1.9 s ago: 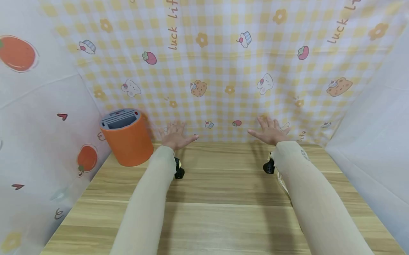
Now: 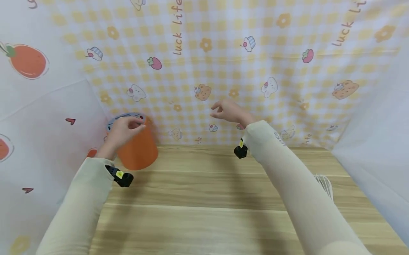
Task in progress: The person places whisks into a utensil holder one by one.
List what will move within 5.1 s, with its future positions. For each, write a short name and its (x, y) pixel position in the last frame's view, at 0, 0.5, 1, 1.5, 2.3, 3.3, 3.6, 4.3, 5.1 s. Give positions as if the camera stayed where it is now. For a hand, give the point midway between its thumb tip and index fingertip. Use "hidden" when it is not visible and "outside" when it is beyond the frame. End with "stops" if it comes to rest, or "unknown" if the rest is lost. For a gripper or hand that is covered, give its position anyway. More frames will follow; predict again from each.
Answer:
left hand: (142, 124) (120, 124) (100, 128) (92, 134) (99, 130) (109, 131) (109, 131) (110, 131) (117, 132)
right hand: (209, 112) (196, 113) (185, 115) (164, 120) (151, 126) (137, 122) (137, 122) (141, 126) (147, 128)

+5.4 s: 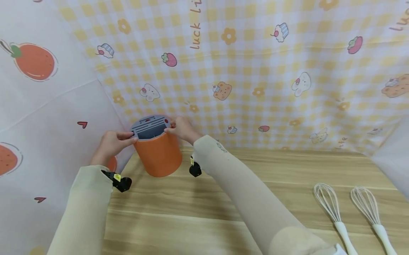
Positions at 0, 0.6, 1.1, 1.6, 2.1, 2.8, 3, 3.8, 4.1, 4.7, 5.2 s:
orange utensil holder with gray top: (157, 146) (164, 148) (168, 151) (174, 153) (184, 156) (195, 159) (199, 161) (216, 167) (223, 169) (236, 175) (245, 180)
left hand: (132, 136) (139, 138) (144, 140) (151, 141) (160, 144) (172, 148) (176, 149) (193, 155) (201, 159) (212, 163) (222, 169)
right hand: (164, 131) (172, 135) (179, 137) (183, 137) (192, 138) (206, 141) (210, 143) (235, 156) (240, 160) (252, 167) (263, 168)

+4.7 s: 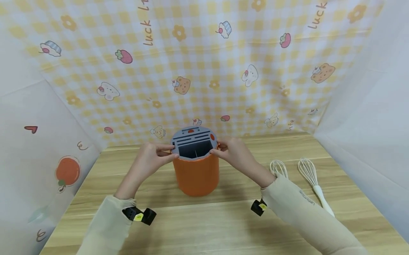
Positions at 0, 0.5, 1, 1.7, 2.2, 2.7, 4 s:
orange utensil holder with gray top: (196, 161) (203, 165) (212, 169) stops
left hand: (173, 153) (182, 157) (190, 161) stops
right hand: (209, 152) (218, 152) (228, 157) (231, 158) (245, 157) (268, 162) (293, 192)

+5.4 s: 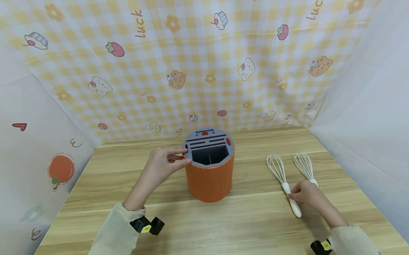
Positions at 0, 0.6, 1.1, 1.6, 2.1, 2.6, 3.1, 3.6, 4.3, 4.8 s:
white whisk: (284, 184) (285, 184) (288, 183) (287, 173) (284, 164) (279, 154) (268, 147) (259, 139) (249, 129) (240, 123)
right hand: (290, 201) (292, 200) (292, 195) (290, 187) (286, 177) (280, 166) (271, 159) (261, 151) (252, 141) (244, 135)

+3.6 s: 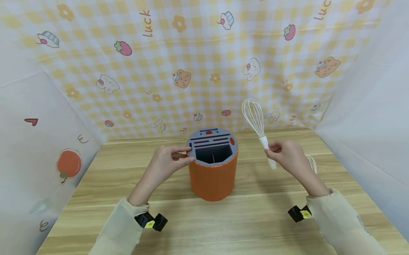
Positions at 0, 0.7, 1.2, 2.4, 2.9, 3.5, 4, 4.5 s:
white whisk: (263, 137) (254, 129) (246, 122) (223, 116) (215, 117) (207, 120) (203, 124) (199, 130)
right hand: (265, 151) (256, 141) (248, 135) (224, 130) (216, 132) (209, 135) (205, 138) (201, 143)

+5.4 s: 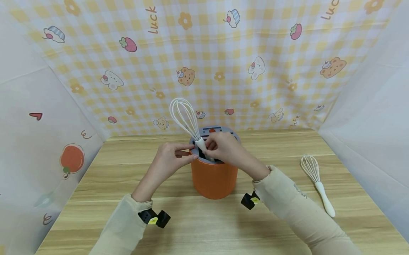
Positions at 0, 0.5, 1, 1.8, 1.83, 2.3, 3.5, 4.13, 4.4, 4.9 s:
white whisk: (198, 139) (198, 144) (201, 146) (203, 151) (203, 151) (205, 154) (209, 155) stops
right hand: (202, 151) (202, 156) (203, 156) (205, 155) (205, 155) (208, 156) (221, 147) (246, 141) (256, 142) (270, 147)

